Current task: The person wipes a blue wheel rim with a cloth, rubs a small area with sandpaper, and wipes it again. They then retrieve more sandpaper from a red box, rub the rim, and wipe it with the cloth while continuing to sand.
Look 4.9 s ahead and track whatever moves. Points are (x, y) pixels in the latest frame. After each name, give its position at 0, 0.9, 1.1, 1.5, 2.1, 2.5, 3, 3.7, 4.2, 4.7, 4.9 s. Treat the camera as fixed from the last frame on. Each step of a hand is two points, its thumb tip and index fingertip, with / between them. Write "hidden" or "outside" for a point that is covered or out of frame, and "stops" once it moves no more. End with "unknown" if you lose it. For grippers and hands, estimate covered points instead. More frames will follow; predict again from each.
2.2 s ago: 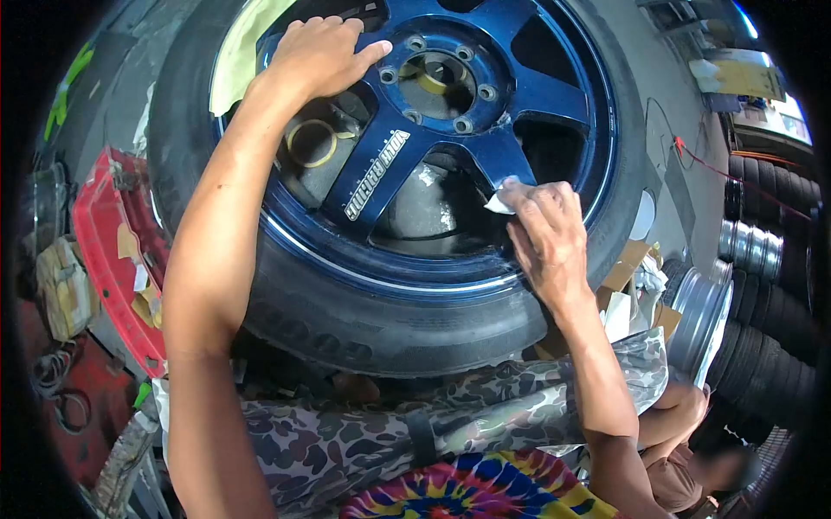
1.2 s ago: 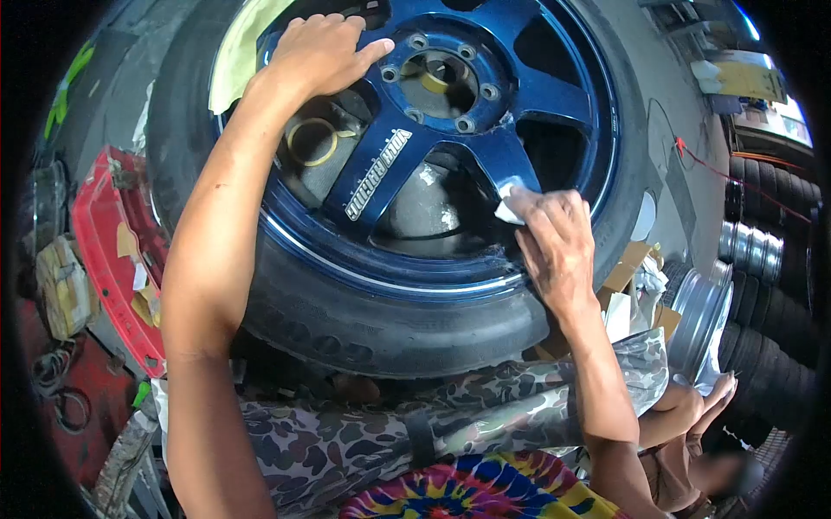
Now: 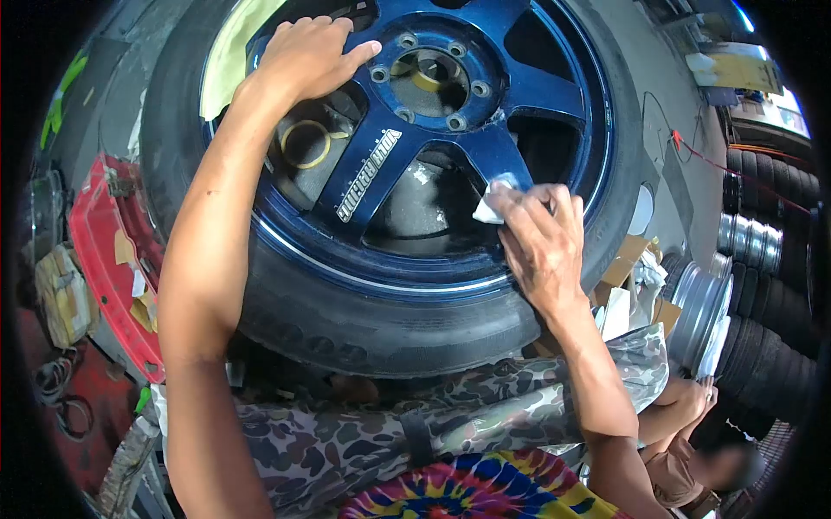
small folded pale sandpaper: (490, 209) (495, 215) (494, 210) (507, 210) (500, 200) (509, 211) (503, 213) (494, 202) (499, 207) (625, 235) (627, 236)
right hand: (505, 225)/(497, 192) (510, 228)/(502, 194) (509, 225)/(499, 191) (520, 225)/(512, 192) (516, 221)/(504, 187) (521, 227)/(508, 193) (516, 228)/(503, 192) (512, 224)/(502, 188) (513, 226)/(506, 192) (612, 236)/(620, 232) (611, 233)/(624, 229)

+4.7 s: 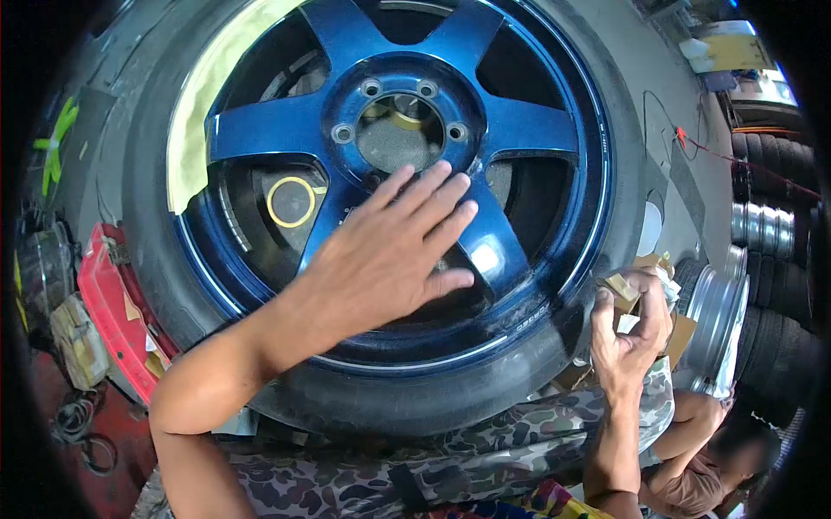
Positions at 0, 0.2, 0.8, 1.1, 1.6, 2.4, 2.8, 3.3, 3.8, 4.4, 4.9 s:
small folded pale sandpaper: (621, 288) (622, 291) (592, 262) (571, 264) (545, 260) (532, 261) (527, 262) (509, 266) (517, 261) (517, 262) (511, 264)
left hand: (466, 280)/(470, 199) (480, 315)/(482, 223) (477, 324)/(490, 247) (470, 303)/(475, 228) (468, 304)/(475, 242) (464, 322)/(479, 254) (463, 327)/(470, 253) (457, 315)/(458, 241) (451, 311)/(451, 255) (441, 286)/(453, 231) (433, 299)/(474, 251)
right hand: (606, 290)/(615, 285) (604, 288)/(619, 285) (575, 273)/(590, 268) (562, 274)/(571, 249) (547, 276)/(546, 243) (533, 283)/(530, 246) (526, 286)/(525, 250) (515, 292)/(510, 258) (522, 285)/(518, 252) (521, 287)/(517, 253) (516, 292)/(514, 257)

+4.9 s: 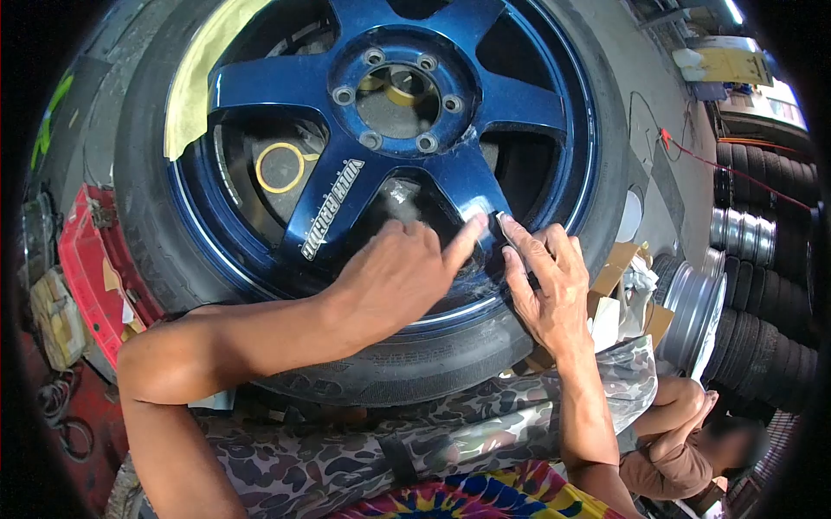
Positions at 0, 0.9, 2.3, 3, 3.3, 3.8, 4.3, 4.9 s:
small folded pale sandpaper: (504, 226) (498, 224) (482, 221) (483, 225) (484, 227) (480, 227) (483, 218) (525, 219)
left hand: (426, 259)/(468, 212) (443, 291)/(464, 269) (444, 283)/(428, 281) (440, 288)/(429, 282) (441, 292)/(425, 289) (442, 291)/(433, 281) (444, 293)/(433, 284) (444, 246)/(478, 203)
right hand: (508, 254)/(507, 218) (504, 254)/(501, 217) (494, 251)/(486, 210) (495, 253)/(486, 213) (499, 258)/(486, 216) (499, 257)/(482, 215) (501, 247)/(486, 209) (534, 245)/(525, 209)

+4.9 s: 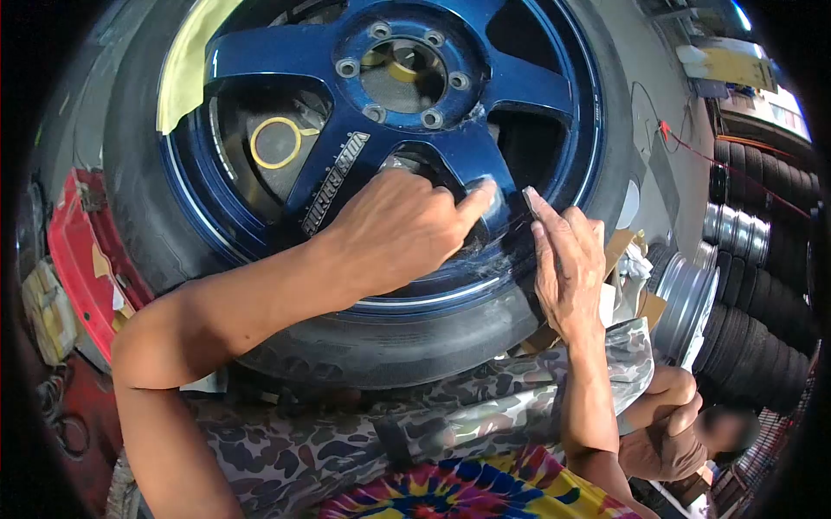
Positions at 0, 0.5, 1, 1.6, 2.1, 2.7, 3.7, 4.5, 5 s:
small folded pale sandpaper: (530, 200) (531, 202) (529, 199) (506, 206) (512, 199) (486, 200) (492, 207) (484, 222) (628, 241)
left hand: (446, 224)/(482, 181) (441, 227)/(478, 184) (437, 223)/(485, 188) (415, 224)/(475, 169) (417, 218)/(474, 162) (429, 213)/(462, 156) (416, 226)/(462, 160) (396, 245)/(455, 164) (417, 222)/(469, 158)
right hand: (538, 226)/(530, 189) (538, 228)/(533, 192) (536, 224)/(531, 189) (516, 234)/(514, 197) (520, 227)/(518, 189) (498, 227)/(489, 189) (508, 234)/(496, 196) (501, 251)/(484, 202) (634, 257)/(629, 230)

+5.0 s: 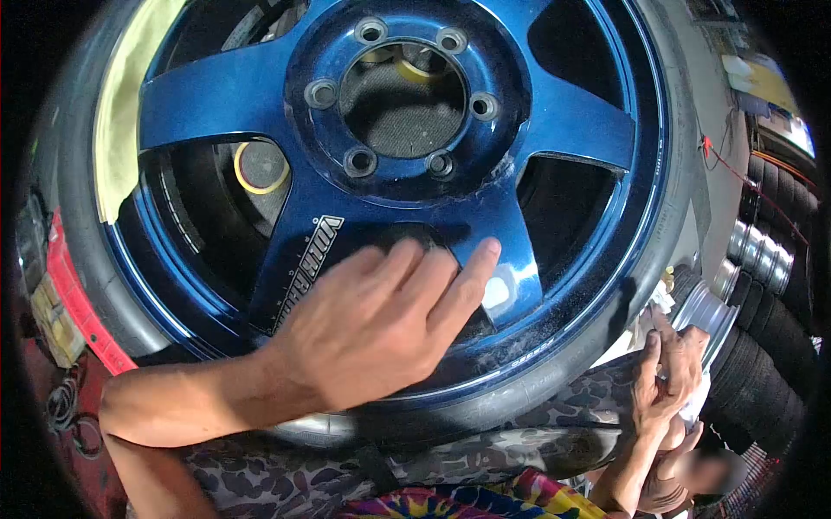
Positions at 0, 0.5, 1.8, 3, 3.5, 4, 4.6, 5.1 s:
small folded pale sandpaper: (653, 318) (673, 317) hidden hidden hidden hidden hidden hidden
left hand: (415, 296)/(484, 228) (447, 344)/(494, 238) (446, 332)/(499, 279) (455, 339)/(507, 293) (453, 342)/(500, 291) (471, 353)/(492, 279) (70, 321)/(71, 327) (111, 313)/(110, 310)
right hand: (655, 336)/(658, 308) (672, 340)/(681, 321) (538, 311)/(538, 306) (524, 294)/(525, 284) (539, 300)/(536, 297) (534, 287)/(536, 283) (694, 237)/(698, 251) (594, 234)/(634, 256)

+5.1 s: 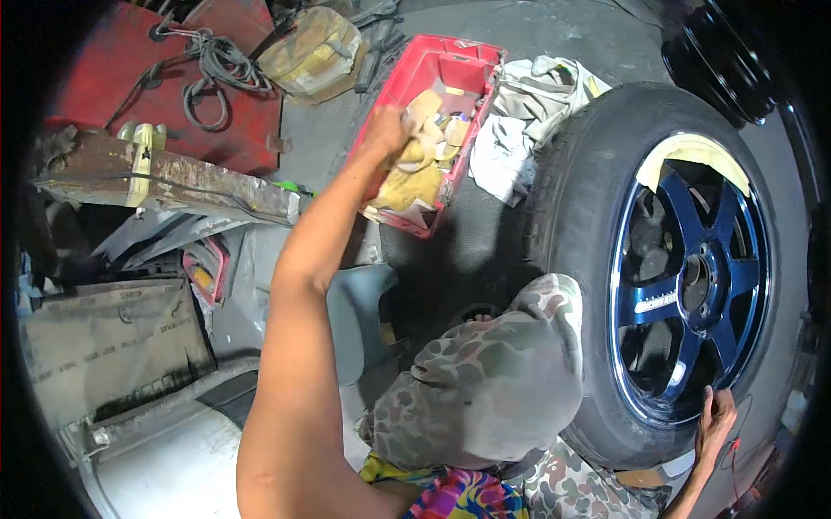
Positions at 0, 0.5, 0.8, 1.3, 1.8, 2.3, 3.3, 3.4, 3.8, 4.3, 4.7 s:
dark gray sandpaper sheet: hidden hidden (434, 144) (440, 101) (763, 344) (742, 395) (762, 452) (741, 450) (727, 496) (704, 438) (687, 449)
dark gray sandpaper scrap: hidden hidden hidden hidden hidden hidden (630, 37) (458, 64) hidden hidden hidden
left hand: (413, 127)/(407, 124) (421, 193)/(442, 167) (423, 162)/(422, 158) (429, 112)/(421, 130) (753, 346)/(742, 347) (751, 393)/(750, 385) (640, 68)/(612, 65) (495, 34)/(475, 28) (627, 168)/(643, 146) (659, 354)/(693, 321) (647, 359)/(687, 337)
right hand: (713, 385)/(718, 404) (709, 373)/(715, 394) (710, 375)/(718, 395) (711, 368)/(714, 373) (764, 380)/(759, 368) (750, 403)/(749, 393) unknown

